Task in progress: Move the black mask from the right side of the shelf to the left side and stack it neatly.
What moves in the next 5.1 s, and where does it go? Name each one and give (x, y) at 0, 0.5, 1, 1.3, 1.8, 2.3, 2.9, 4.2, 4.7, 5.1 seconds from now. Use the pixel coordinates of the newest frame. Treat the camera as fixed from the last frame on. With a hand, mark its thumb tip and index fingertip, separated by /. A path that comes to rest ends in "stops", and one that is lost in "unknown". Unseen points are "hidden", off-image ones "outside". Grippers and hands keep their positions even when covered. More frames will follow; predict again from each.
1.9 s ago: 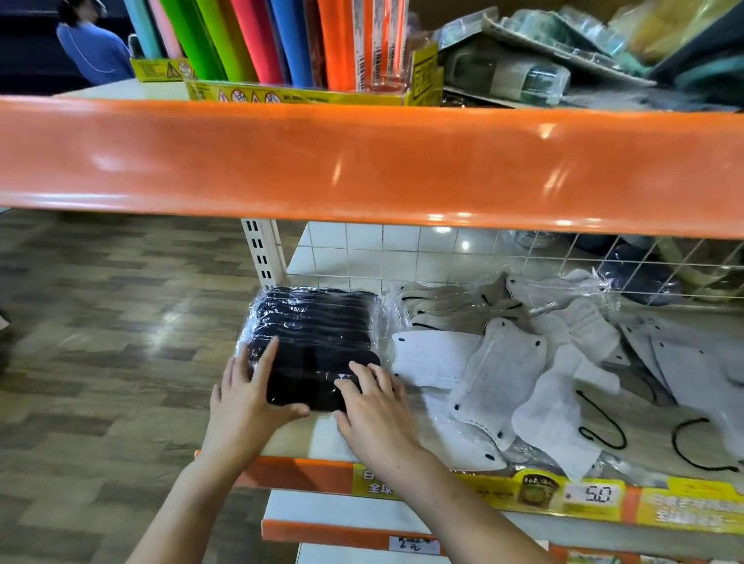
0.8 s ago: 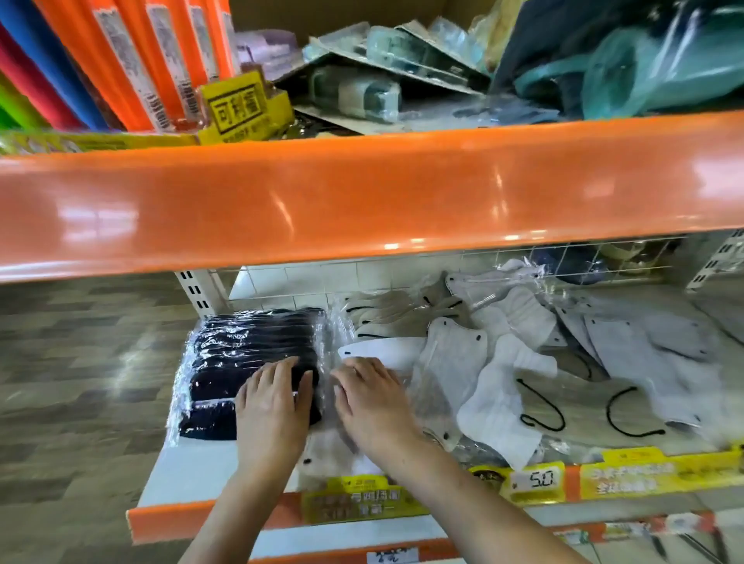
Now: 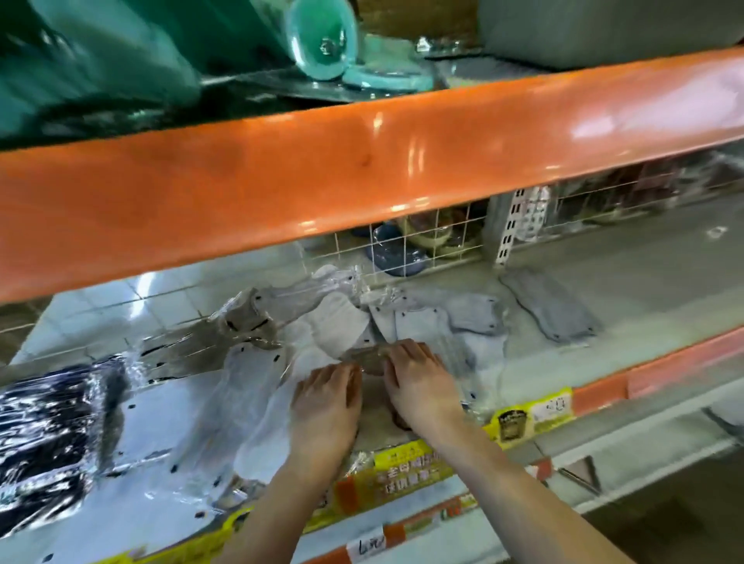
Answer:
black mask with pale backing: (428, 331) (425, 336) (439, 354) (434, 341) (423, 315) (391, 354) (369, 365) (109, 478) stops
left hand: (353, 380)/(352, 387) (417, 375)/(408, 356) (424, 378)/(419, 355) (424, 374)/(415, 348) (404, 329)/(406, 325) (389, 345)/(388, 333) (385, 411)/(363, 352) outside/(10, 488) (2, 541)/(9, 490) outside/(1, 487)
right hand: (387, 367)/(388, 363) (439, 386)/(441, 359) (446, 336)/(449, 331) (461, 312)/(455, 308) (467, 306)/(469, 298) (448, 327)/(439, 321) (407, 347)/(391, 348) (37, 551)/(32, 498) (14, 538)/(21, 494) (17, 520)/(14, 487)

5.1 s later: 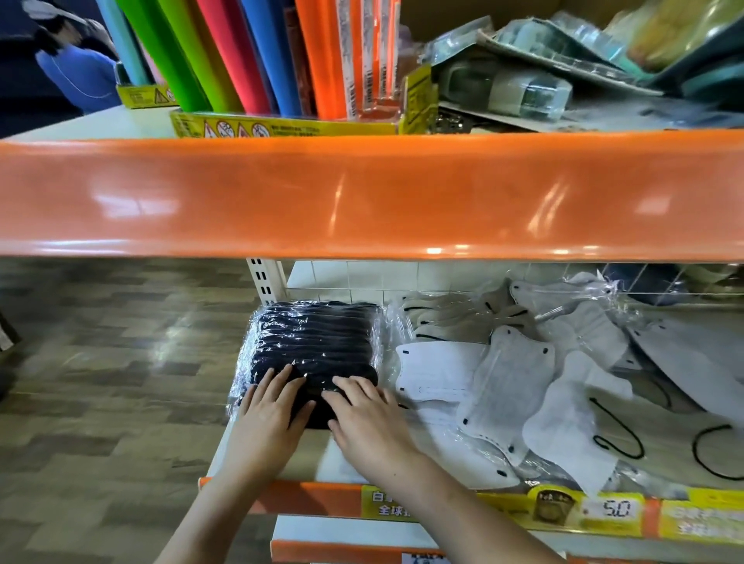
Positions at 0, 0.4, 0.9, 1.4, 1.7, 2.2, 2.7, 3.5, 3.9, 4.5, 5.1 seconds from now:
black mask with pale backing: (315, 405) (256, 408) stops
black mask with pale backing: (692, 366) (692, 366) (692, 366) (692, 366) (692, 366) (691, 354) (711, 334) (709, 345) (654, 372) (491, 377) (347, 407)
left hand: (312, 399)/(304, 383) (377, 391)/(375, 381) (545, 395)/(542, 383) (701, 413)/(677, 398) (714, 421)/(685, 407) (724, 417)/(679, 402) (708, 407)/(701, 372) (670, 368)/(676, 351) (694, 419)/(632, 375) (482, 383)/(491, 359) (327, 395)/(334, 373)
right hand: (331, 415)/(325, 388) (387, 390)/(377, 382) (571, 397)/(553, 389) (701, 407)/(683, 399) (697, 406)/(695, 381) (702, 390)/(693, 369) outside/(743, 362) outside (697, 390)/(684, 379) (535, 408)/(524, 377) (390, 415)/(373, 393)

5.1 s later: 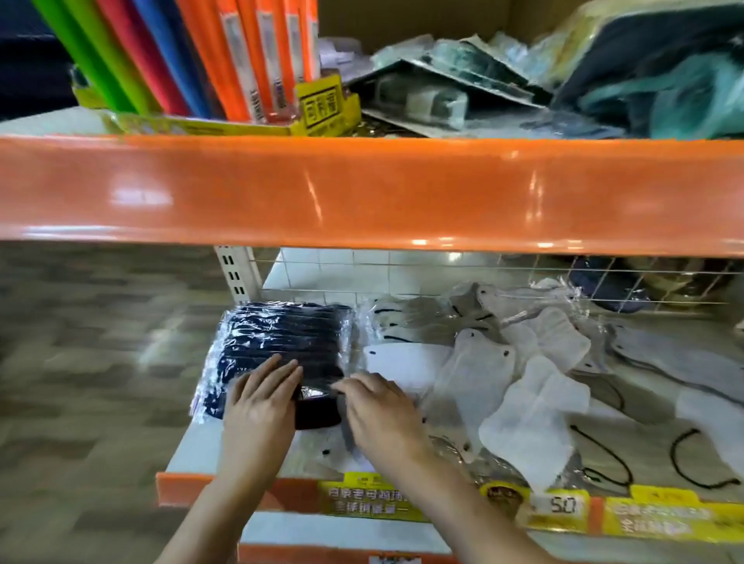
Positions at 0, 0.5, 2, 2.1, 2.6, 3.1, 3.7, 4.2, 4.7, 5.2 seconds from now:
black mask with pale backing: (314, 407) (280, 406) (275, 401) (275, 403) (283, 400) (243, 410) stops
white wrapped mask: (558, 337) (558, 337) (558, 337) (558, 337) (558, 337) (558, 337) (558, 337) (558, 337) (558, 337) (580, 339)
left hand: (288, 392)/(297, 371) (247, 436)/(246, 415) (230, 384)/(203, 370) (231, 385)/(204, 370) (258, 393)/(256, 375) (292, 398)/(292, 386) (456, 405)/(458, 388) (587, 431)/(585, 415) (592, 383)/(586, 360) (565, 369)/(539, 338)
right hand: (349, 413)/(334, 391) (298, 433)/(297, 429) (292, 441)/(320, 395) (296, 439)/(322, 396) (282, 417)/(298, 369) (307, 420)/(310, 389) (470, 399)/(465, 384) (591, 424)/(580, 398) (610, 381)/(598, 355) (597, 364)/(593, 341)

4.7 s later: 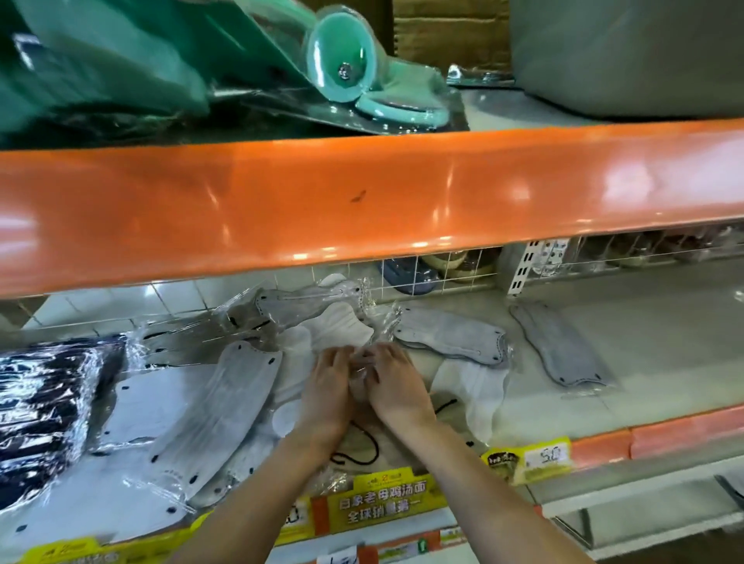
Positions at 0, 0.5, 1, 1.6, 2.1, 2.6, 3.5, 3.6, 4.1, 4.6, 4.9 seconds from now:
black mask with pale backing: (450, 335) (450, 335) (450, 335) (450, 335) (450, 335) (447, 330) (445, 325) (444, 316) (379, 329) (315, 360) (276, 374)
white wrapped mask: (338, 328) (346, 333) (339, 318) (354, 313) (404, 284) (395, 369) (369, 373) stops
left hand: (354, 375)/(354, 352) (349, 362)/(326, 335) (336, 338)/(341, 345) (345, 325)/(345, 329) (376, 301)/(385, 294) (356, 402)/(372, 381) (435, 337)/(403, 296) (442, 328)/(402, 290) (366, 324)/(372, 318) (315, 359)/(284, 321) (219, 407)/(233, 393)
right hand: (371, 369)/(368, 345) (370, 353)/(372, 330) (358, 338)/(361, 330) (370, 338)/(358, 327) (464, 350)/(460, 331) (453, 346)/(461, 330) (503, 330)/(490, 327) (510, 326)/(493, 316) (425, 359)/(426, 317) (378, 392)/(356, 352) (320, 397)/(295, 363)

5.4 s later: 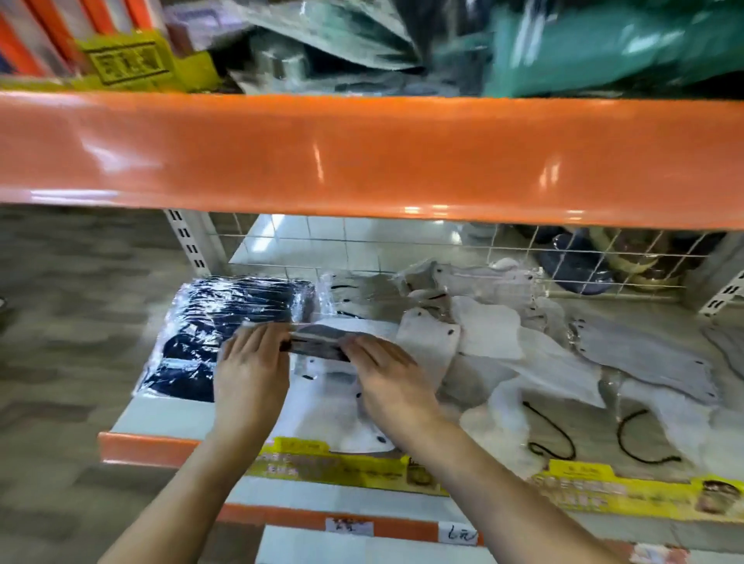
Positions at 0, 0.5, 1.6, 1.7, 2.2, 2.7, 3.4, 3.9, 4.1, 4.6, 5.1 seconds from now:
black mask with pale backing: (315, 343) (218, 384) (236, 372) (241, 373) (213, 382) stops
black mask with pale backing: (645, 358) (645, 358) (645, 358) (645, 358) (645, 358) (645, 358) (611, 350) (610, 352) (609, 356) (607, 350) (625, 368)
left hand: (278, 346)/(283, 337) (173, 390)/(184, 371) (214, 377)/(212, 360) (222, 372)/(223, 355) (359, 363)/(362, 352) (546, 386)/(534, 374) (628, 377)/(598, 336) (616, 380)/(593, 342) (616, 380)/(593, 340) (613, 363)/(604, 317) (615, 333)/(604, 343)
right hand: (373, 383)/(345, 350) (264, 395)/(233, 361) (227, 380)/(240, 346) (238, 374)/(247, 349) (371, 363)/(377, 349) (568, 388)/(566, 379) (653, 379)/(666, 346) (656, 381)/(663, 351) (684, 396)/(666, 362) (718, 376)/(698, 358) (742, 343)/(727, 337)

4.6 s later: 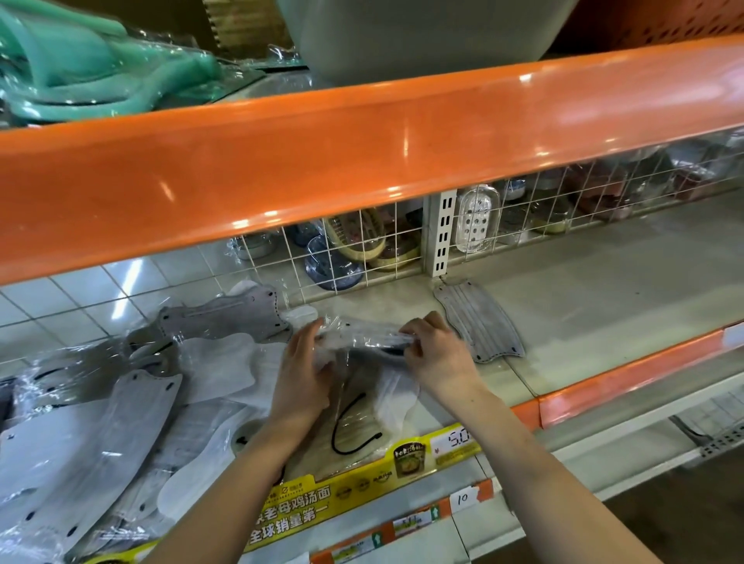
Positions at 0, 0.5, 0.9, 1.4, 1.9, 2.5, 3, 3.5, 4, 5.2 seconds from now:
black mask with pale backing: (363, 337) (370, 353) (305, 356) (212, 375) (104, 399) outside outside outside outside outside
left hand: (337, 357)/(321, 316) (317, 333)/(312, 345) (253, 357)/(256, 361) (132, 383)/(139, 386) (49, 447)/(43, 419) outside outside outside outside outside
right hand: (408, 342)/(399, 329) (405, 309)/(396, 308) (317, 395)/(324, 356) (264, 388)/(245, 361) (135, 424)/(114, 398) outside outside outside outside outside

